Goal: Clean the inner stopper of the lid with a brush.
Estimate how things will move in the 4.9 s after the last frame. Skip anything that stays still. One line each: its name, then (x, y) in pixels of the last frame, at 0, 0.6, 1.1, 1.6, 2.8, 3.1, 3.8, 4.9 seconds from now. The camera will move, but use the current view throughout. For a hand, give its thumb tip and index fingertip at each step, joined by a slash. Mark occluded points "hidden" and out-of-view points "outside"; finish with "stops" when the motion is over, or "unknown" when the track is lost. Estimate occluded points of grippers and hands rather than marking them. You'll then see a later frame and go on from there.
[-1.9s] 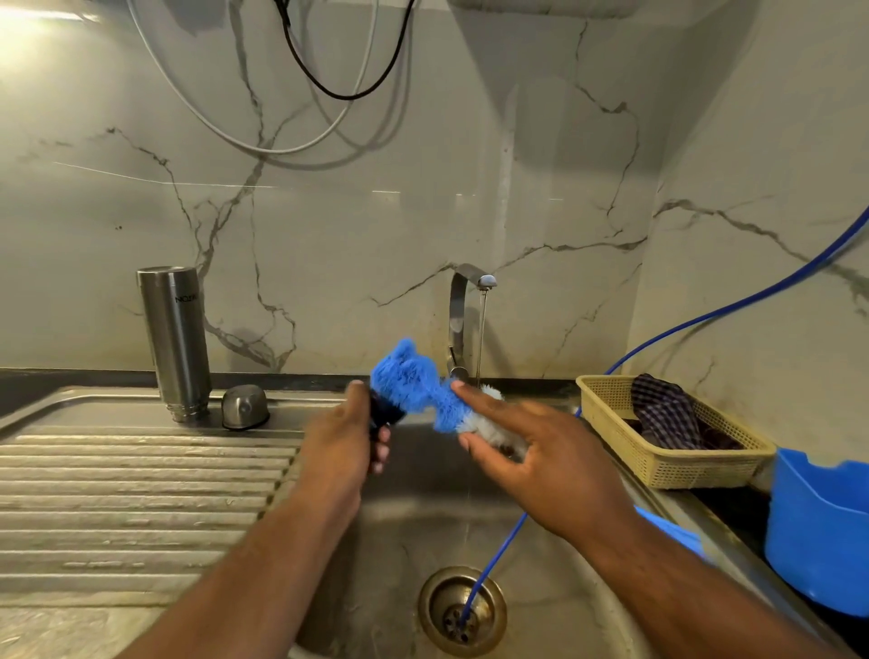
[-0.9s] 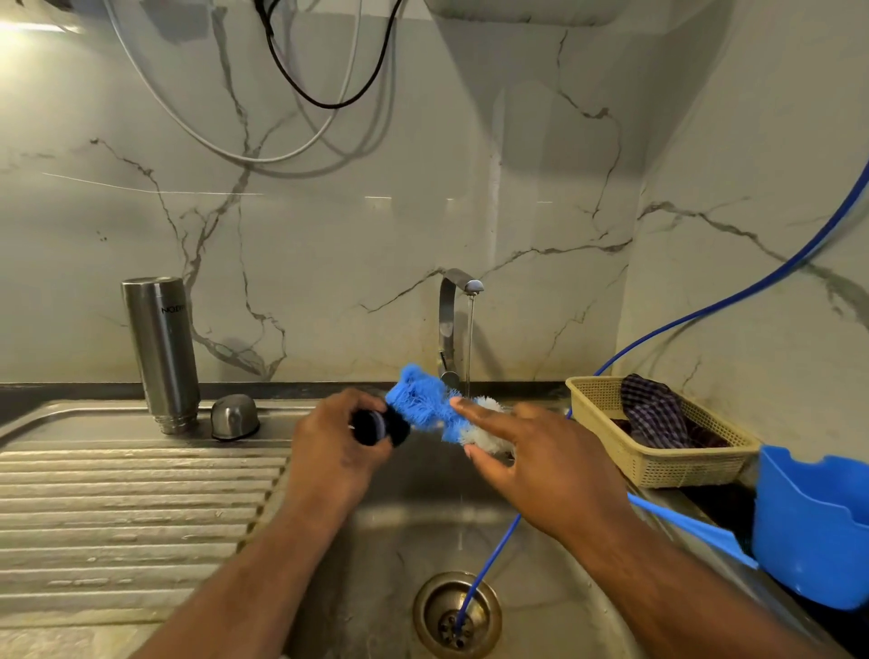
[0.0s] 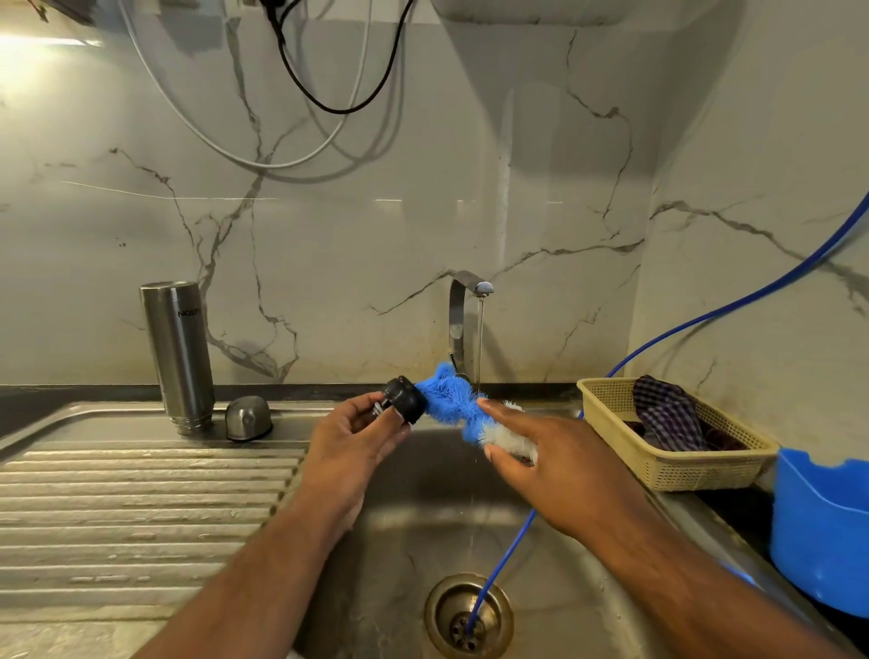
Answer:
black inner lid stopper: (399, 399) (385, 400) (427, 418) (397, 429) (384, 419) (403, 418) (360, 396) (360, 375)
blue and white bottle brush: (497, 432) (489, 443) (480, 460) (484, 434) (477, 441) (479, 433) (471, 425) (467, 435)
left hand: (405, 411)/(395, 396) (391, 412)/(374, 393) (429, 432)/(411, 408) (411, 437)/(393, 417) (408, 419)/(384, 402) (415, 414)/(395, 404) (345, 399)/(378, 392) (351, 392)/(379, 409)
right hand: (485, 442)/(482, 387) (475, 442)/(475, 396) (468, 457)/(465, 407) (475, 437)/(469, 386) (460, 443)/(460, 389) (463, 439)/(464, 383) (459, 450)/(454, 383) (459, 462)/(438, 400)

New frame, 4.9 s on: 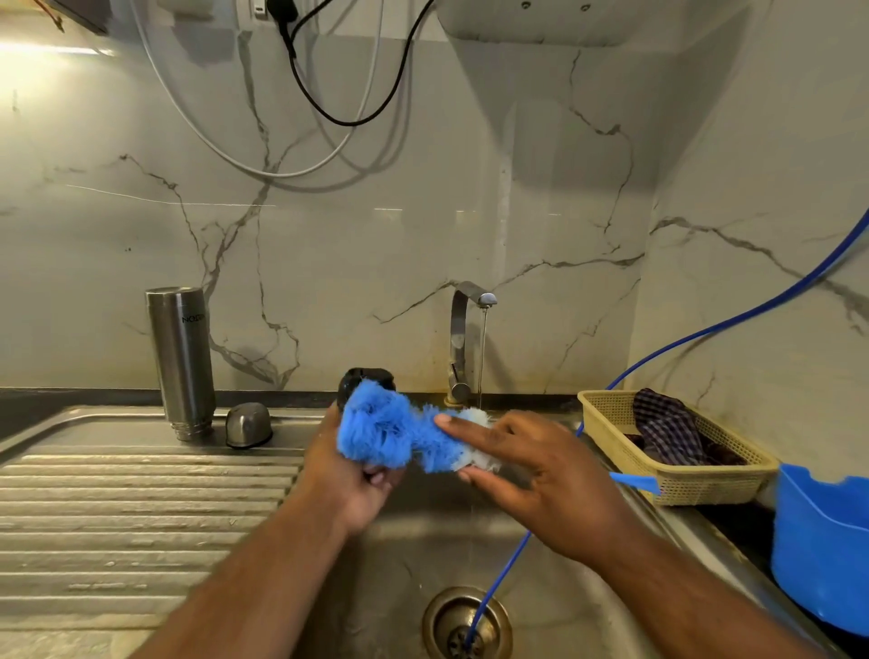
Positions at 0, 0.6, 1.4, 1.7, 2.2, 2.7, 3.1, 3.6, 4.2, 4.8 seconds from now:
black inner lid stopper: (364, 383) (365, 396) (437, 448) (432, 454) (385, 419) (386, 426) (394, 429) (384, 456) (389, 436) (402, 440)
blue and white bottle brush: (471, 446) (489, 431) (490, 426) (486, 428) (496, 426) (488, 434) (488, 432) (472, 453) (484, 439) (494, 444)
left hand: (355, 400)/(383, 418) (339, 391)/(381, 396) (405, 416)/(445, 449) (400, 419)/(435, 451) (367, 405)/(400, 429) (366, 408)/(396, 437) (371, 412)/(403, 442) (376, 419)/(404, 447) (366, 408)/(404, 431) (433, 443)/(405, 423)
right hand: (463, 473)/(443, 410) (480, 452)/(469, 399) (477, 443)/(471, 390) (478, 444)/(468, 389) (482, 433)/(475, 385) (473, 439)/(464, 392) (471, 440)/(462, 393) (463, 452)/(454, 404) (473, 442)/(464, 396) (479, 449)/(473, 400)

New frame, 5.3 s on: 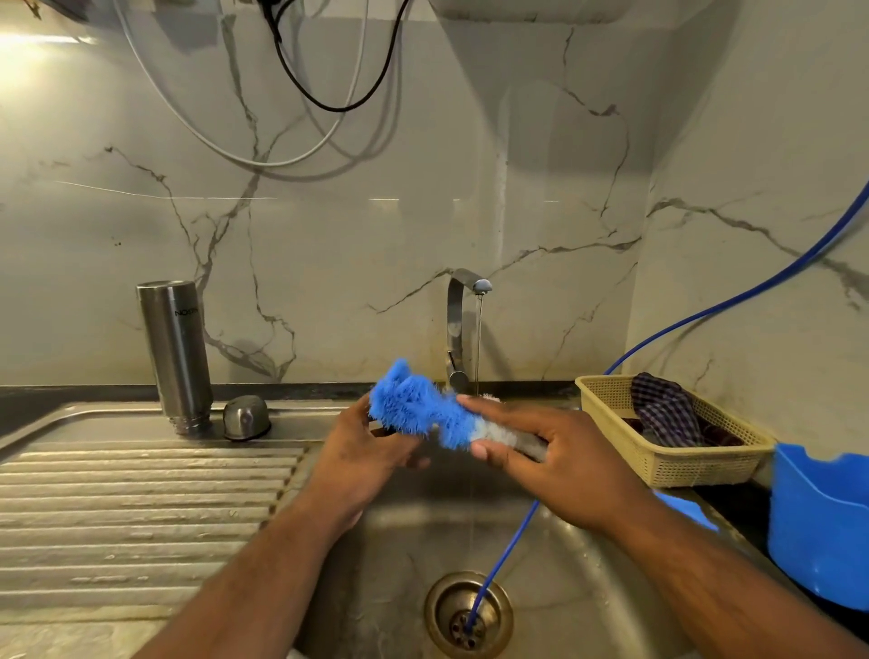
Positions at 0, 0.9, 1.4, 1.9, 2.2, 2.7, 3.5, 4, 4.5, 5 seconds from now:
black inner lid stopper: (386, 429) (405, 387) (427, 390) (399, 389) (400, 395) (403, 407) (367, 392) (422, 411) (411, 407) (454, 410)
blue and white bottle brush: (486, 432) (491, 405) (493, 404) (481, 417) (478, 418) (457, 401) (491, 416) (485, 407) (472, 417) (503, 421)
left hand: (434, 430)/(423, 400) (409, 386)/(408, 360) (431, 400)/(423, 358) (408, 390)/(405, 364) (387, 382)/(406, 374) (375, 380)/(418, 379) (345, 375)/(394, 390) (386, 390)/(427, 412) (362, 370)/(423, 411) (442, 398)/(443, 395)
right hand: (475, 440)/(468, 382) (480, 409)/(481, 345) (476, 408)/(485, 342) (466, 419)/(468, 354) (460, 425)/(459, 357) (452, 428)/(442, 355) (465, 429)/(460, 370) (471, 410)/(457, 375) (462, 410)/(444, 399) (490, 394)/(480, 401)

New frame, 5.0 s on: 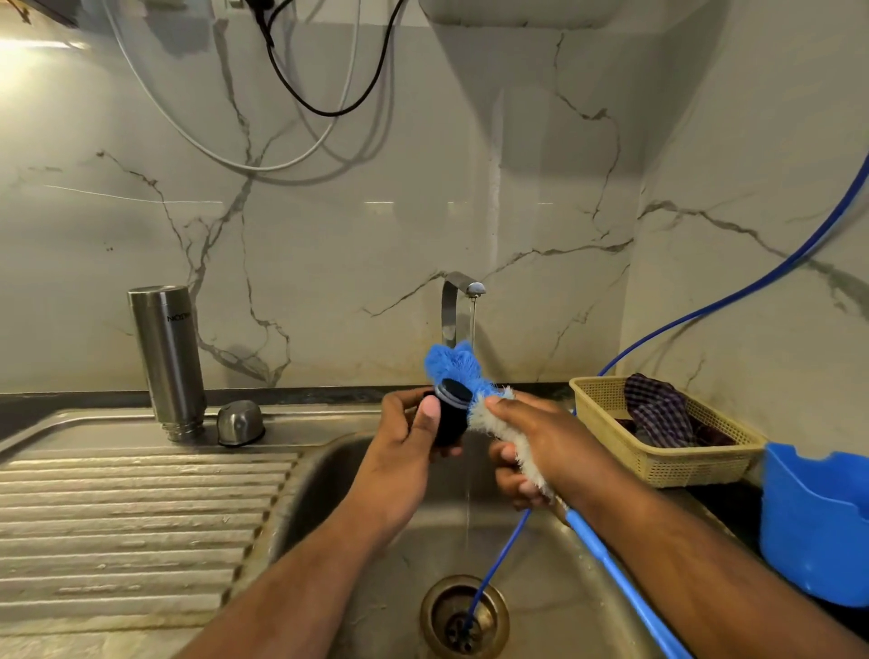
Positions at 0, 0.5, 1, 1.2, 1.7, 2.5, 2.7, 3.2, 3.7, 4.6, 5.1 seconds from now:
black inner lid stopper: (448, 413) (442, 431) (401, 420) (405, 423) (412, 431) (397, 433) (413, 424) (394, 401) (426, 404) (373, 385) (431, 396)
blue and white bottle brush: (497, 424) (490, 428) (455, 438) (455, 451) (466, 429) (450, 436) (455, 435) (456, 435) (479, 418) (456, 434) (497, 417)
left hand: (436, 402)/(438, 398) (402, 401)/(450, 427) (372, 394)/(417, 418) (364, 392)/(412, 431) (377, 401)/(417, 433) (368, 392)/(395, 437) (395, 383)/(404, 408) (416, 394)/(400, 376) (442, 419)/(425, 373) (341, 379)/(384, 375) (405, 384)/(430, 391)
right hand: (484, 397)/(474, 404) (474, 399)/(459, 413) (448, 413)/(431, 424) (446, 428)/(436, 439) (458, 404)/(446, 396) (425, 430)/(439, 365) (432, 430)/(454, 358) (429, 435)/(445, 372) (454, 417)/(463, 360) (433, 441)/(440, 377) (472, 420)/(478, 365)

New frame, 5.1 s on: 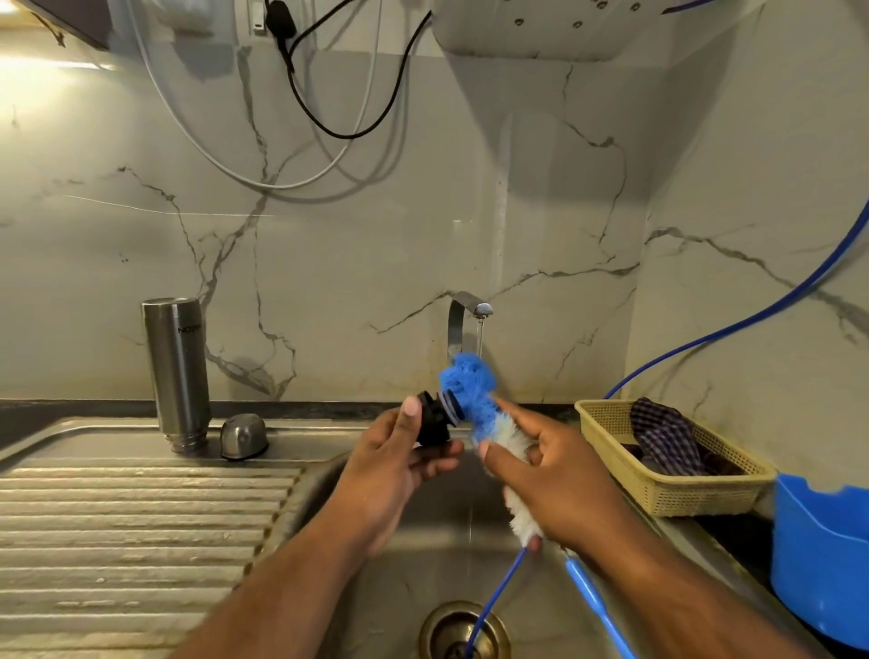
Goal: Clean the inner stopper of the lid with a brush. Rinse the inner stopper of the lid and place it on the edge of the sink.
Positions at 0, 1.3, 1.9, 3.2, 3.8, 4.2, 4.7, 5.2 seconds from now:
black inner lid stopper: (437, 416) (401, 428) (477, 454) (513, 505) (470, 442) (471, 457) (469, 455) (468, 433)
blue and white bottle brush: (504, 440) (505, 430) (728, 340) (840, 497) stops
left hand: (412, 403)/(436, 411) (434, 438)/(413, 410) (514, 468)/(486, 434) (551, 525)/(520, 485) (487, 467)/(477, 437) (481, 463)/(469, 437) (473, 447)/(471, 419) (462, 438)/(450, 419)
right hand: (478, 443)/(485, 387) (479, 443)/(494, 352) (779, 331)/(665, 317) (848, 485)/(721, 394) (460, 446)/(485, 433) (486, 441)/(476, 460) (483, 436)/(465, 444) (472, 438)/(471, 419)

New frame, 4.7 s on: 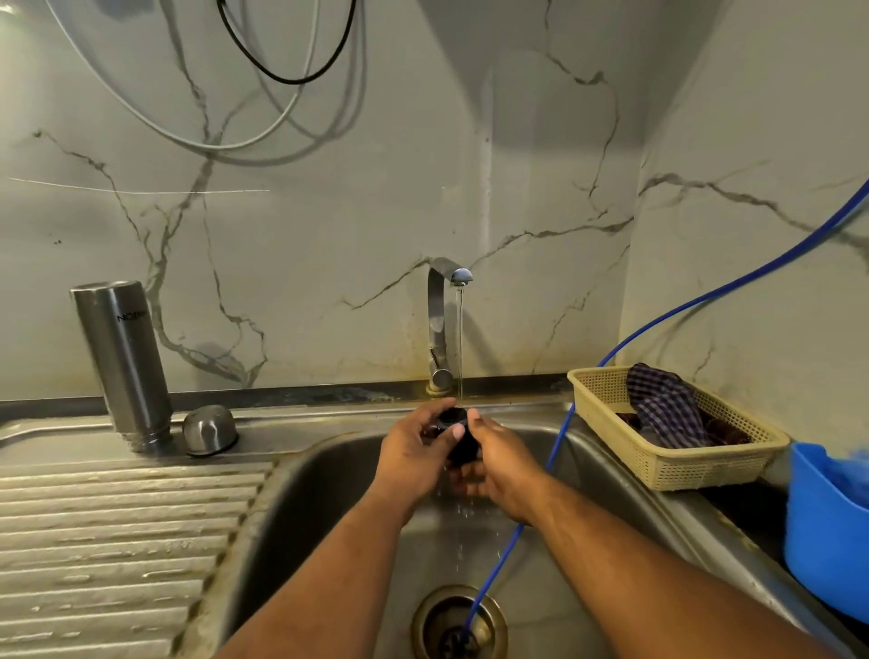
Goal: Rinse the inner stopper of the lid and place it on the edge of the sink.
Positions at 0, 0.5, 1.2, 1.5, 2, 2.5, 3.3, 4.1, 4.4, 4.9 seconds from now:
black inner lid stopper: (455, 435) (453, 411) (459, 407) (459, 410) (446, 411) (454, 402) (465, 398) (458, 399) (466, 405) (455, 392)
left hand: (459, 426)/(456, 396) (446, 417)/(433, 397) (424, 400)/(458, 434) (439, 417)/(452, 413) (424, 410)/(457, 418) (458, 402)/(449, 381) (460, 398)/(448, 367) (447, 392)/(440, 367) (451, 398)/(450, 381) (436, 404)/(446, 408)
right hand: (469, 413)/(451, 423) (456, 416)/(455, 396) (451, 402)/(454, 393) (450, 412)/(466, 383) (445, 406)/(447, 371) (467, 385)/(472, 381) (487, 372)/(454, 418) (472, 377)/(447, 393) (490, 376)/(455, 418) (439, 398)/(463, 381)

